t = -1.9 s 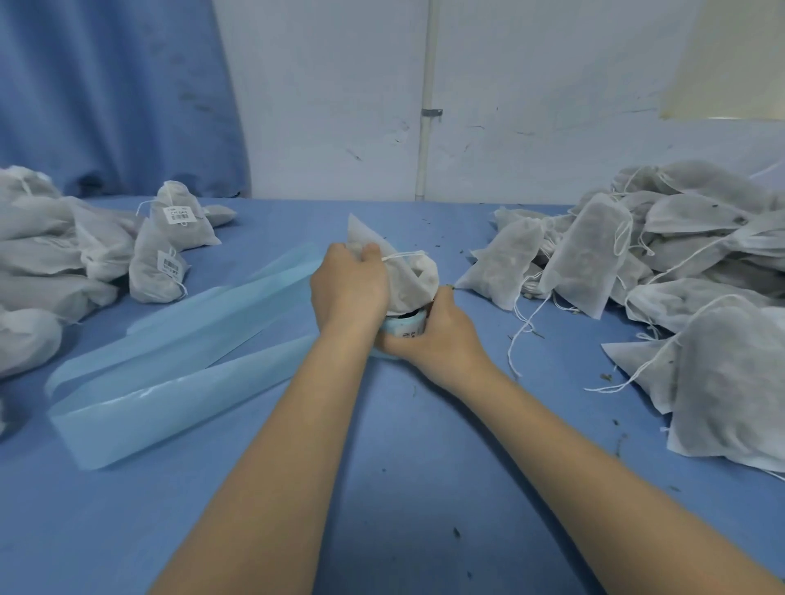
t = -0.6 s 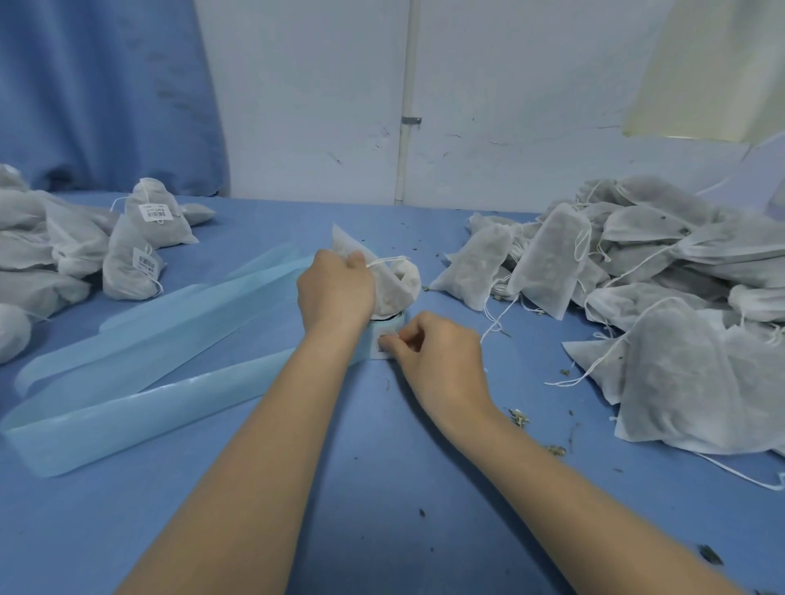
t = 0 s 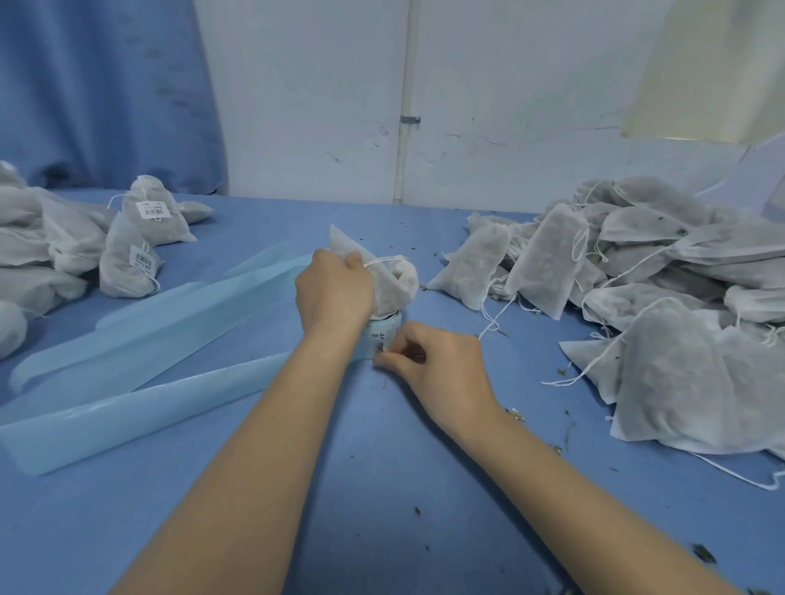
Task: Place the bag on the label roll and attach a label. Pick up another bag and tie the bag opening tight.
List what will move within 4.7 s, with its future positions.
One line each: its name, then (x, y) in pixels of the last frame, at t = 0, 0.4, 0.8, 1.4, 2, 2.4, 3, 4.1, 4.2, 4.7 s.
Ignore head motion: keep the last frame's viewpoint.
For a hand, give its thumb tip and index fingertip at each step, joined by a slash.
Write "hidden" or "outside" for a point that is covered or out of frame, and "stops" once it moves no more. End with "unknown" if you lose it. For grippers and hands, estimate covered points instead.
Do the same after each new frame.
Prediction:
white drawstring herb bag: (381, 277) (380, 276) (418, 242) (509, 300) (537, 317) (501, 273) outside hidden hidden hidden
white drawstring herb bag: (671, 375) (671, 375) (671, 375) (671, 375) (671, 375) (671, 375) (671, 375) (578, 362) (554, 352) (473, 384)
white barcode label: (379, 353) (362, 403) (429, 330) (494, 291) (528, 307) (483, 257) hidden hidden hidden hidden
left hand: (345, 248)/(334, 265) (344, 248)/(331, 264) (394, 204)/(397, 220) (510, 267)/(505, 277) (530, 331)/(536, 303) (494, 276)/(486, 265) (400, 220)/(391, 205) (596, 336)/(609, 327) (552, 336)/(566, 324) (599, 369)/(567, 304)
right hand: (374, 355)/(389, 359) (358, 411)/(374, 401) (433, 322)/(442, 328) (496, 281)/(504, 283) (524, 263)/(538, 264) (494, 284)/(550, 256) (375, 194)/(349, 214) (625, 280)/(584, 303) (608, 290)/(571, 326) (559, 302)/(541, 317)

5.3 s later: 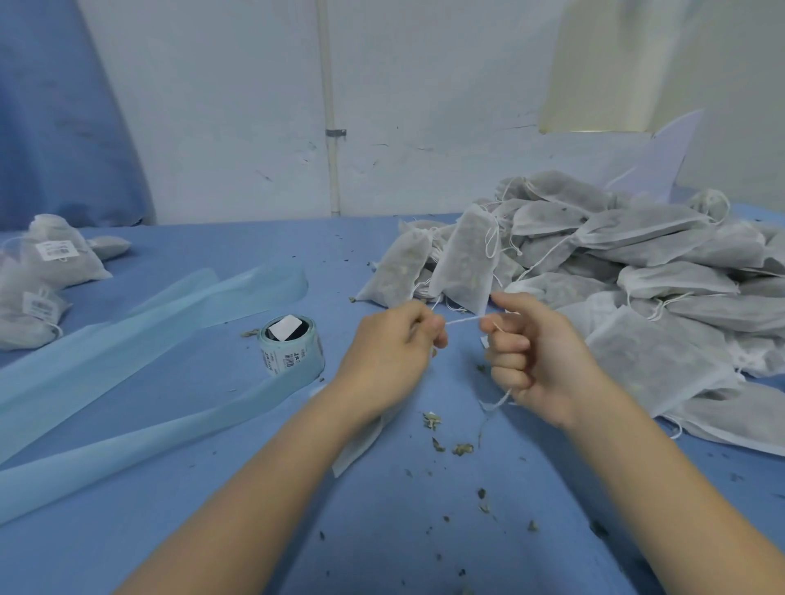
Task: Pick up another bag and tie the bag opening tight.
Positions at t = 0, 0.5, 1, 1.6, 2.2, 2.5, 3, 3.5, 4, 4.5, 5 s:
white drawstring herb bag: (368, 429) (375, 414) (386, 414) (333, 391) (345, 394) (343, 396) (337, 397) (441, 437) (467, 371) (438, 353) (403, 339)
left hand: (438, 314)/(445, 343) (450, 307)/(452, 318) (421, 308)/(438, 321) (435, 330)/(433, 348) (447, 327)/(460, 347) (463, 315)/(463, 302) (442, 309)/(445, 311) (392, 295)/(402, 299) (462, 327)/(462, 343) (431, 311)/(441, 330) (413, 336)/(411, 323)
right hand: (485, 297)/(489, 331) (456, 338)/(429, 286) (444, 330)/(448, 332) (456, 330)/(451, 343) (467, 320)/(459, 323) (465, 321)/(456, 322) (455, 315)/(452, 316) (441, 317)/(445, 323) (515, 289)/(514, 290) (462, 318)/(465, 323) (434, 314)/(437, 298)

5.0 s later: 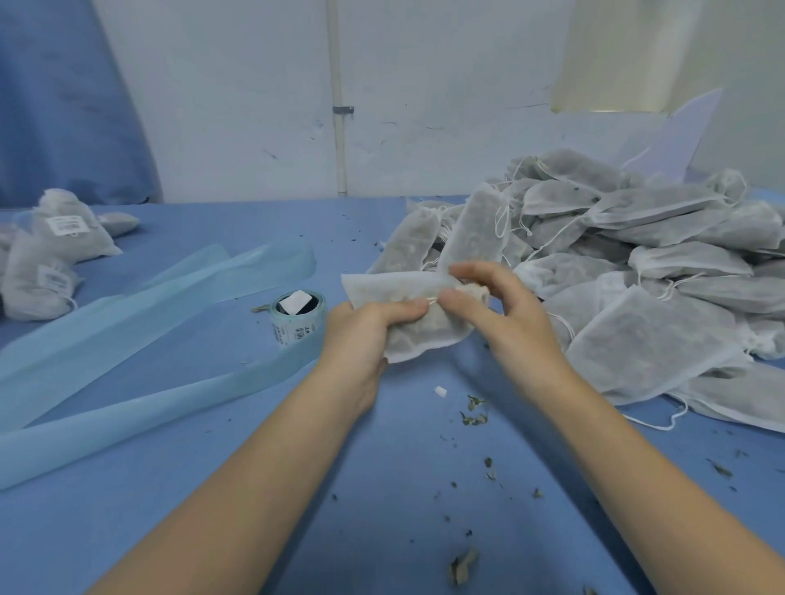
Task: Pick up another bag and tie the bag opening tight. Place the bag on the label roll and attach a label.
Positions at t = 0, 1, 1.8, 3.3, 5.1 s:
white drawstring herb bag: (411, 314) (325, 274) (326, 274) (371, 260) (163, 242)
white barcode label: hidden hidden (343, 336) (394, 273) hidden
left hand: (422, 311)/(419, 299) (302, 264)/(291, 264) (297, 266)/(282, 272) (390, 305)/(376, 262) unknown
right hand: (443, 289)/(446, 273) (280, 337)/(305, 305) (321, 320)/(325, 321) (377, 268)/(395, 241) (271, 205)/(241, 201)

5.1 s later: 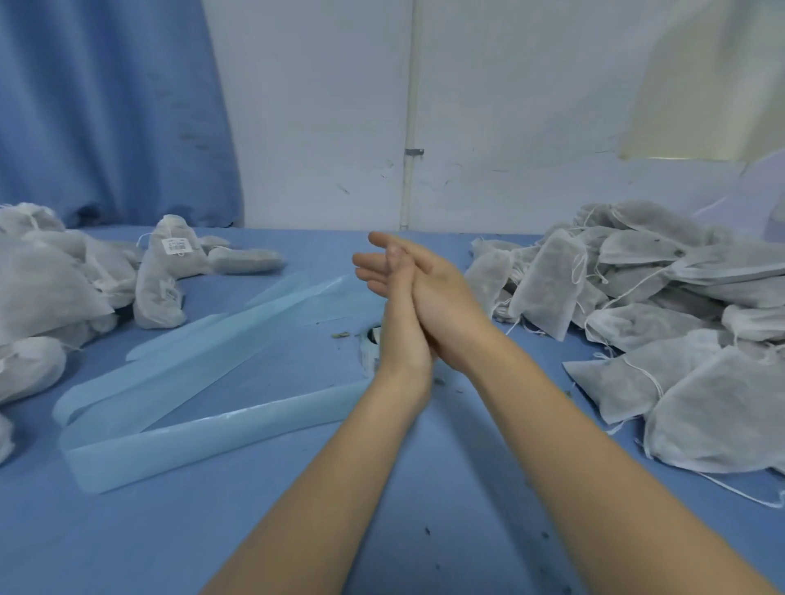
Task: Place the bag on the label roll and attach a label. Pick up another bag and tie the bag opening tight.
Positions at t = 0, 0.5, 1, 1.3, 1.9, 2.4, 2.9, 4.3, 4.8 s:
white drawstring herb bag: (638, 373) (638, 373) (566, 380) (508, 377) (509, 374) (505, 384) (490, 371) (415, 404) (456, 401)
right hand: (382, 247)/(358, 243) (578, 315)/(562, 307) (600, 332)/(585, 324) (551, 347)/(534, 338) (566, 333)/(565, 369) (575, 316)/(576, 320) (622, 308)/(640, 316) (533, 359)/(516, 335) (538, 354)/(531, 367)

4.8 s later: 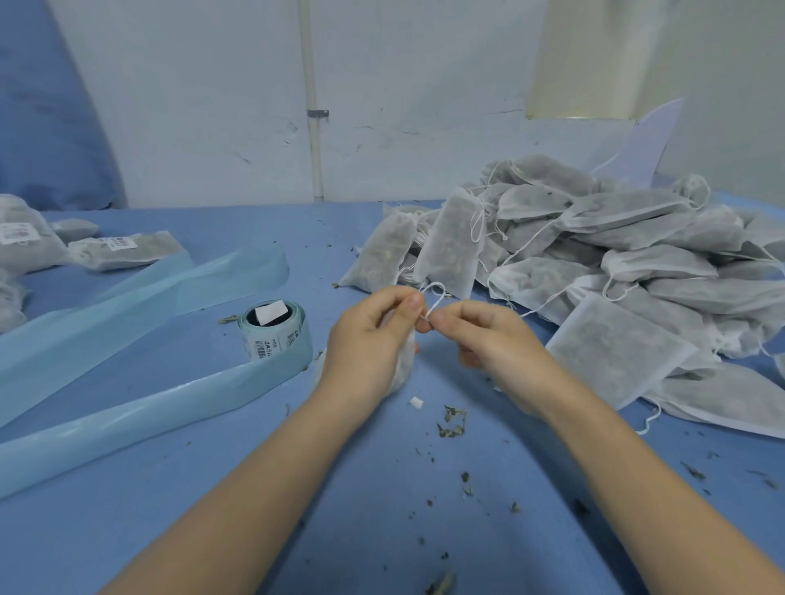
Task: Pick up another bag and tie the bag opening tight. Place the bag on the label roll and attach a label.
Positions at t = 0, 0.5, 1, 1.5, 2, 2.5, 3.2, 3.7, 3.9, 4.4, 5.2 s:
white drawstring herb bag: (368, 374) (329, 380) (331, 384) (325, 386) (324, 389) (450, 400) (444, 331) (418, 326) (384, 310) (264, 264) (307, 284)
left hand: (416, 295)/(430, 316) (438, 313)/(442, 324) (427, 309)/(434, 326) (438, 300)/(442, 295) (418, 291)/(422, 301) (378, 249)/(385, 256) (418, 304)/(444, 314) (420, 314)/(431, 321) (372, 295)/(381, 304) (202, 237)/(207, 250) (242, 261)/(232, 278)
right hand: (426, 316)/(421, 331) (460, 292)/(444, 324) (457, 308)/(451, 315) (450, 297)/(443, 311) (436, 302)/(431, 303) (438, 281)/(445, 284) (458, 282)/(460, 282) (431, 314)/(439, 315) (394, 299)/(391, 295) (297, 359)/(307, 303) (236, 358)/(287, 312)

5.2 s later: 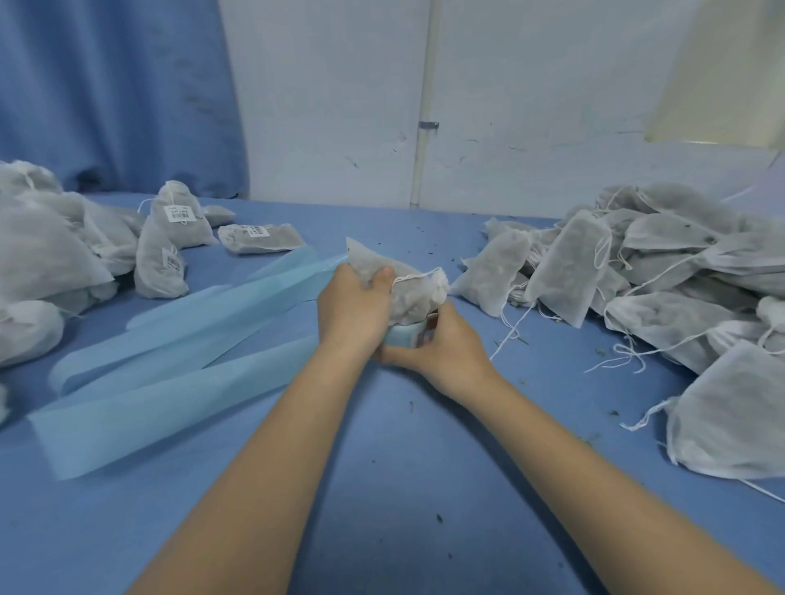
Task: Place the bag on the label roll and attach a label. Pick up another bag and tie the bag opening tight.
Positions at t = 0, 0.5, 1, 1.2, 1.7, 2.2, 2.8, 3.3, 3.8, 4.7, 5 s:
white drawstring herb bag: (402, 287) (397, 288) (397, 286) (395, 270) (443, 283) (464, 296) (400, 214) (194, 184) stops
white drawstring herb bag: (736, 415) (736, 415) (736, 415) (736, 415) (736, 415) (736, 415) (736, 415) (736, 415) (736, 415) (518, 293) (531, 344)
white barcode label: hidden (419, 342) (404, 371) (405, 348) (468, 287) (492, 307) (412, 192) hidden hidden hidden hidden
left hand: (381, 262)/(368, 277) (380, 259)/(375, 280) (380, 260)/(377, 285) (384, 245)/(375, 265) (452, 265)/(457, 271) (492, 318)/(486, 284) (415, 225)/(429, 246) (434, 243)/(463, 250) (654, 343)/(677, 354) (597, 326)/(529, 301) (596, 350)/(560, 247)
right hand: (366, 351)/(408, 314) (414, 345)/(419, 332) (384, 380)/(405, 377) (409, 351)/(413, 346) (464, 282)/(473, 275) (483, 272)/(491, 272) (423, 214)/(432, 213) (419, 231)/(392, 231) (651, 305)/(643, 280) (627, 306)/(612, 344) (591, 306)/(615, 363)

